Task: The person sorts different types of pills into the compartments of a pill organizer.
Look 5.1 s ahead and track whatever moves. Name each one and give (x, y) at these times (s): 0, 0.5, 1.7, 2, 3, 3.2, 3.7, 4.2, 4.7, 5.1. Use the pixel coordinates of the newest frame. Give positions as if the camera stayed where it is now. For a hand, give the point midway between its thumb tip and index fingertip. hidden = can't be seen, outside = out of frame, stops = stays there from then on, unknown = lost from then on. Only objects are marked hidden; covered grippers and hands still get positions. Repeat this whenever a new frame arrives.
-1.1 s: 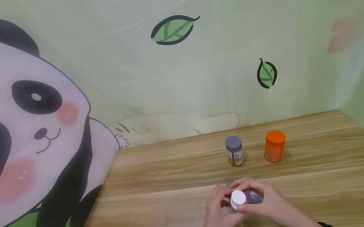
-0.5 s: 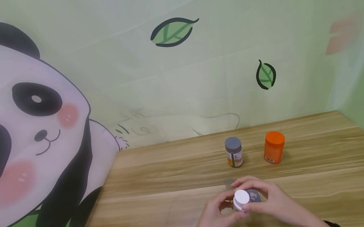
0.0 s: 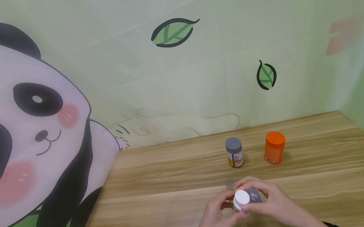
small white pill bottle: (241, 201) (238, 198) (194, 170) (197, 169) (198, 170) stops
left hand: (237, 195) (235, 193) (193, 166) (195, 165) (194, 165) (201, 163) (220, 174) (223, 186) (228, 195) (226, 194)
right hand: (233, 193) (231, 188) (240, 186) (244, 188) (245, 191) (246, 191) (236, 191) stops

